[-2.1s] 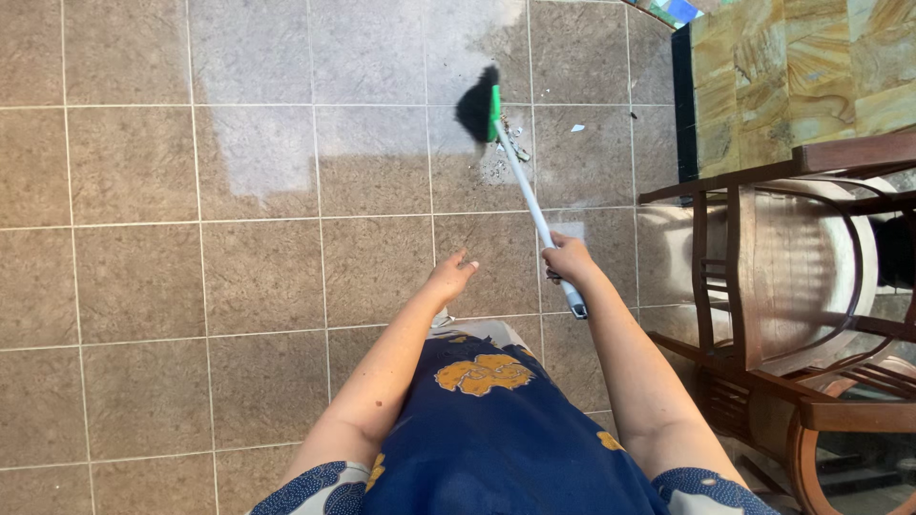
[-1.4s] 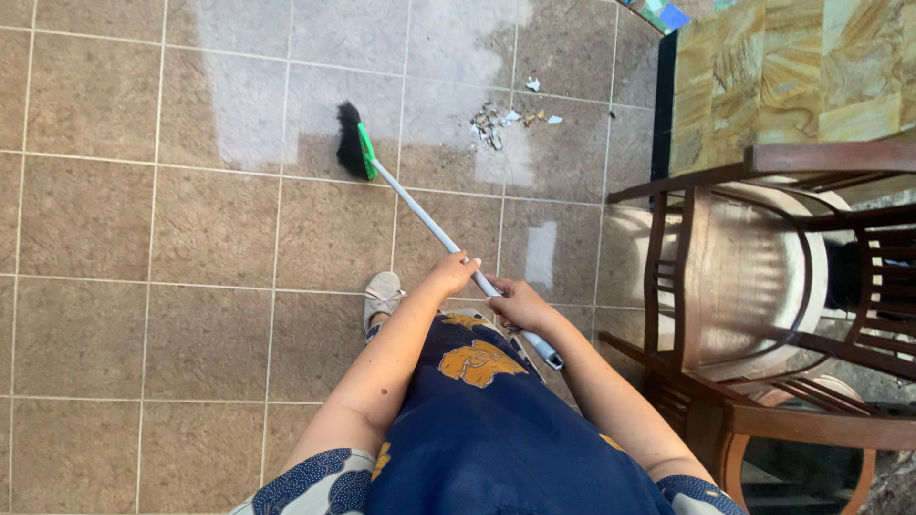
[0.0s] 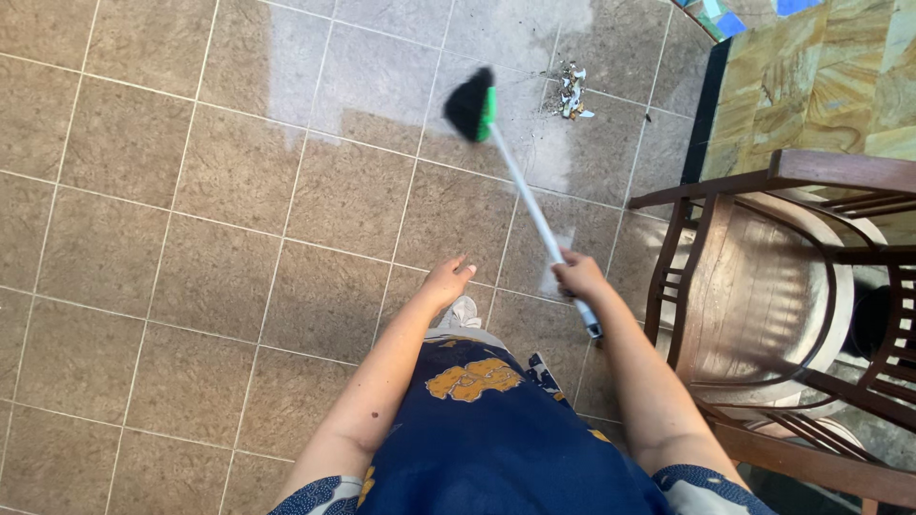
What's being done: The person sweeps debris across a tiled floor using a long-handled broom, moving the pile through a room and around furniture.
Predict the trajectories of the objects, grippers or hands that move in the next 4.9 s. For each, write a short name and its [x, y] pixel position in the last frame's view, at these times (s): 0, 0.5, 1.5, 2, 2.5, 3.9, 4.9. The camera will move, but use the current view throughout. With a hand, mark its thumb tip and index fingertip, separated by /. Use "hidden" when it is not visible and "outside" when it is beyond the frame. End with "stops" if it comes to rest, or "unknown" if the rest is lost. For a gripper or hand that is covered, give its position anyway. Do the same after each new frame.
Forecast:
green broom with black bristles and white handle: [530, 200] [479, 211] [440, 239] [454, 325] [600, 265] [515, 256] [506, 188]
left hand: [473, 268]/[463, 255] [469, 275]/[457, 260] [419, 323]/[408, 298] [484, 370]/[477, 346] [581, 351]/[568, 320] [532, 285]/[502, 268] [448, 263]/[432, 254]
right hand: [553, 266]/[555, 247] [508, 299]/[514, 272] [467, 326]/[477, 295] [506, 408]/[505, 374] [624, 334]/[628, 304] [568, 332]/[567, 298] [517, 258]/[524, 246]

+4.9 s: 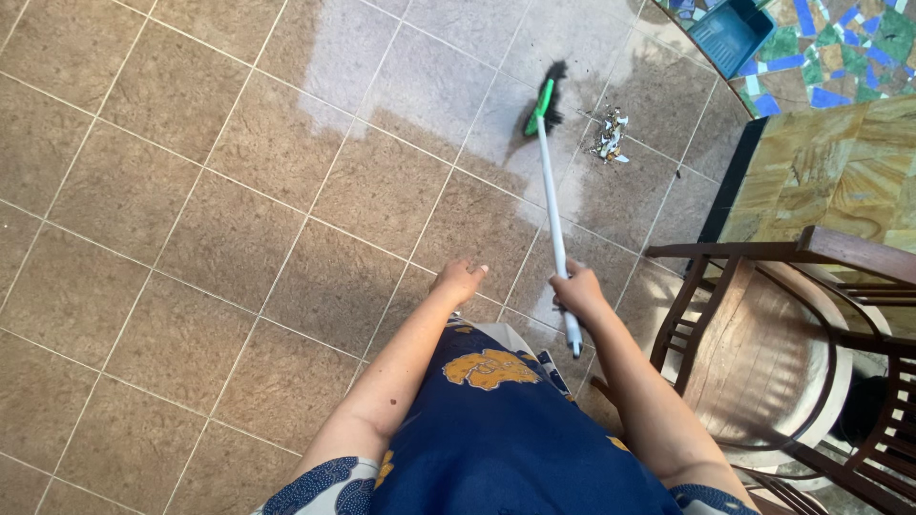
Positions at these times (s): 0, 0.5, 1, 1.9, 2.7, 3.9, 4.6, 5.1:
green broom with black bristles and white handle: [554, 209] [416, 219] [519, 184] [454, 125] [592, 119] [501, 82] [474, 127] [459, 40]
left hand: [484, 270]/[467, 258] [460, 260]/[445, 261] [462, 253]/[447, 242] [483, 189]/[467, 183] [581, 165]/[569, 153] [511, 138]/[490, 123] [431, 129]/[414, 128] [467, 80]/[452, 75]
right hand: [553, 277]/[559, 267] [460, 282]/[456, 267] [521, 244]/[523, 244] [493, 184]/[490, 178] [576, 167]/[572, 165] [508, 170]/[518, 154] [504, 191]/[506, 181] [481, 123]/[489, 107]

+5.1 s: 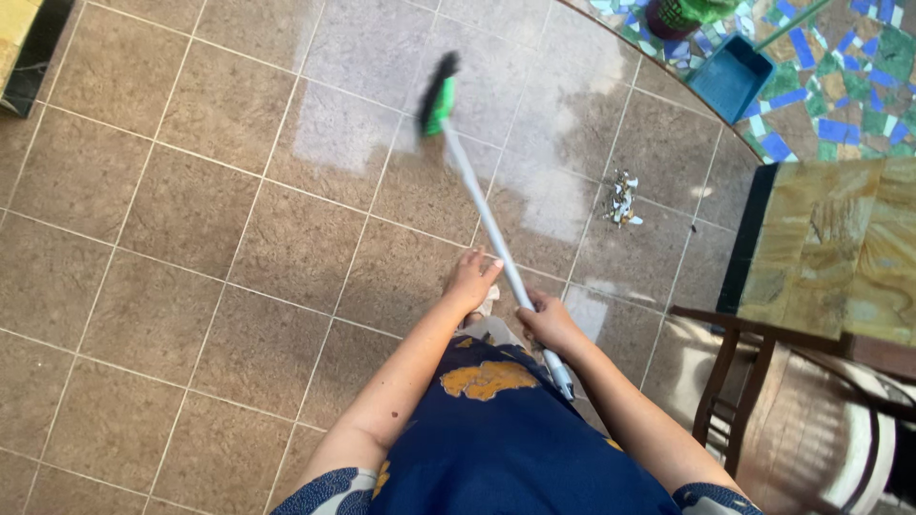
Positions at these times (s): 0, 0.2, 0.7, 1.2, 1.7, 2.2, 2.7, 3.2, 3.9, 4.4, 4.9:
green broom with black bristles and white handle: [490, 226] [411, 227] [451, 198] [507, 160] [309, 185] [384, 114] [383, 75] [364, 58] outside outside outside
left hand: [501, 263]/[482, 245] [469, 241]/[446, 230] [511, 238]/[503, 234] [528, 196]/[525, 200] [384, 167]/[380, 175] [426, 161]/[418, 151] [410, 112]/[415, 117] [413, 85]/[407, 97] [484, 15]/[480, 46] outside outside
right hand: [522, 313]/[524, 284] [476, 299]/[471, 279] [503, 244]/[498, 248] [522, 227]/[522, 214] [376, 224]/[373, 216] [416, 165]/[413, 168] [393, 144]/[402, 140] [404, 107]/[409, 116] [466, 46]/[466, 49] outside [408, 23]/[417, 21]

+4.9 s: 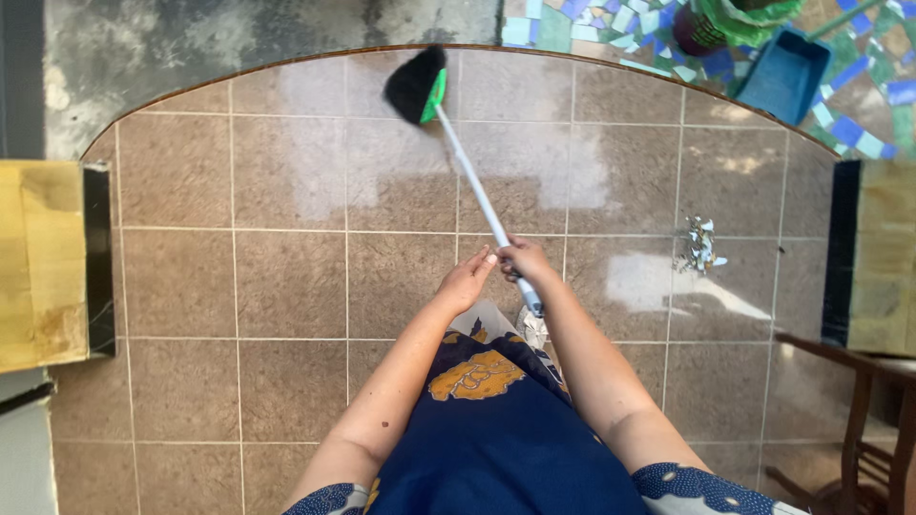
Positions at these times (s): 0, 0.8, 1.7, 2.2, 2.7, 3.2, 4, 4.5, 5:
green broom with black bristles and white handle: [474, 183] [619, 273] [627, 311] [595, 341] [529, 343] [607, 352] [545, 460] [587, 420] [631, 483]
left hand: [490, 261]/[484, 248] [579, 314]/[566, 294] [586, 358]/[568, 340] [589, 386]/[568, 364] [544, 397]/[522, 384] [540, 431]/[523, 407] [544, 506]/[531, 468] [570, 500]/[550, 459] outside/[623, 487]
right hand: [500, 252]/[500, 234] [589, 335]/[592, 323] [628, 384]/[625, 362] [602, 430]/[604, 394] [571, 418]/[568, 391] [598, 429]/[608, 397] outside/[581, 507] [601, 507]/[610, 473] outside

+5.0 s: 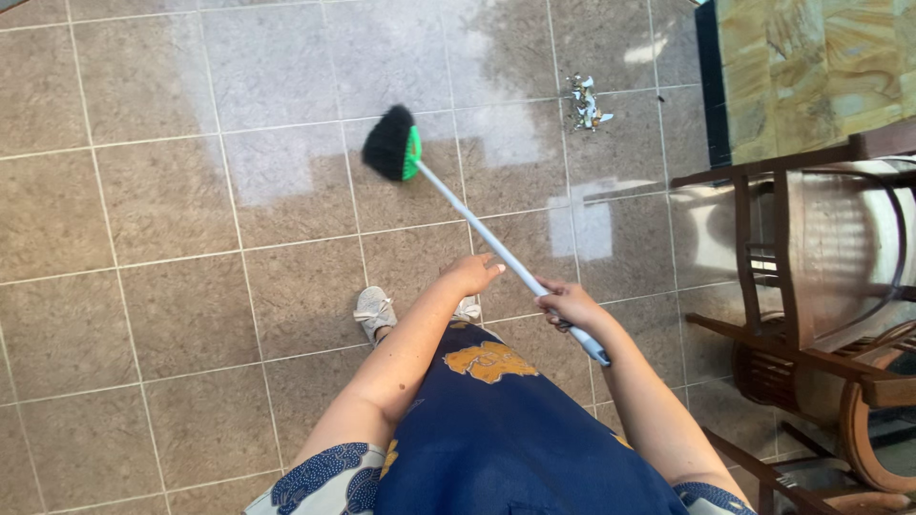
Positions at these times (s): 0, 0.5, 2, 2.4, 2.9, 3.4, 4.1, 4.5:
green broom with black bristles and white handle: [487, 236] [533, 168] [242, 103] [292, 93] outside outside outside outside
left hand: [501, 269]/[488, 255] [500, 247]/[485, 227] [302, 129]/[301, 140] [346, 115]/[345, 130] [436, 27]/[422, 17] outside [457, 7]/outside [436, 35]/[423, 8]
right hand: [539, 303]/[533, 282] [545, 248]/[550, 219] [302, 145]/[299, 124] [342, 120]/[337, 110] [415, 33]/[414, 27] outside outside [407, 12]/[420, 5]

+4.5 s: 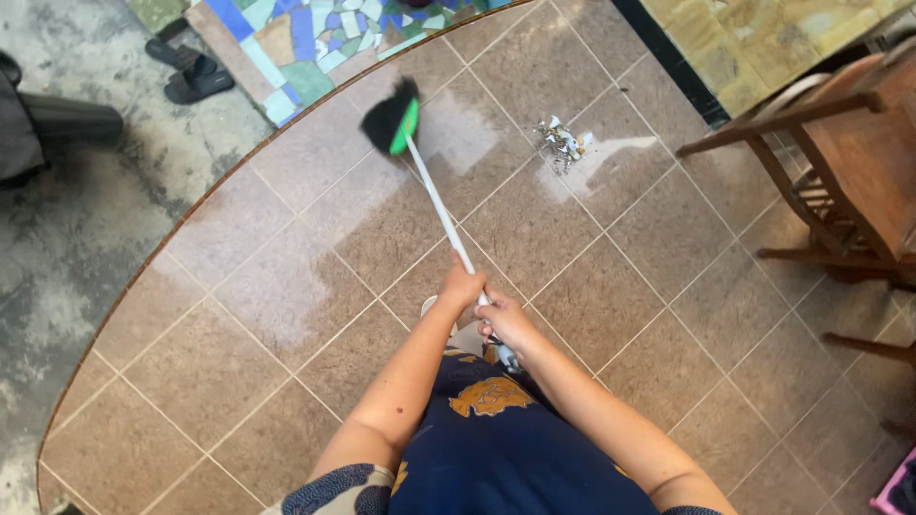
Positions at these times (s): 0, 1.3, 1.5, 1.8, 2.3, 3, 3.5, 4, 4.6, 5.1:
green broom with black bristles and white handle: [447, 225] [701, 338] [720, 385] [677, 371] [700, 287] [685, 231] [713, 180] [721, 186] [751, 217] [654, 245]
small pile of paper scraps and debris: [563, 145] [563, 145] [563, 145] [563, 145] [563, 145] [563, 145] [563, 145] [563, 145] [563, 145] [643, 135]
left hand: [482, 276]/[447, 249] [684, 409]/[670, 372] [680, 440]/[676, 428] [653, 414]/[648, 398] [664, 357]/[662, 336] [666, 310]/[648, 293] [691, 258]/[667, 243] [735, 249]/[706, 235] [738, 274]/[712, 260] [657, 298]/[642, 281]
right hand: [477, 311]/[473, 287] [662, 418]/[665, 400] [680, 433]/[678, 422] [643, 411]/[642, 405] [671, 362]/[670, 346] [672, 313]/[668, 297] [700, 225]/[696, 220] [731, 251]/[721, 238] [748, 285]/[739, 272] [648, 325]/[642, 308]

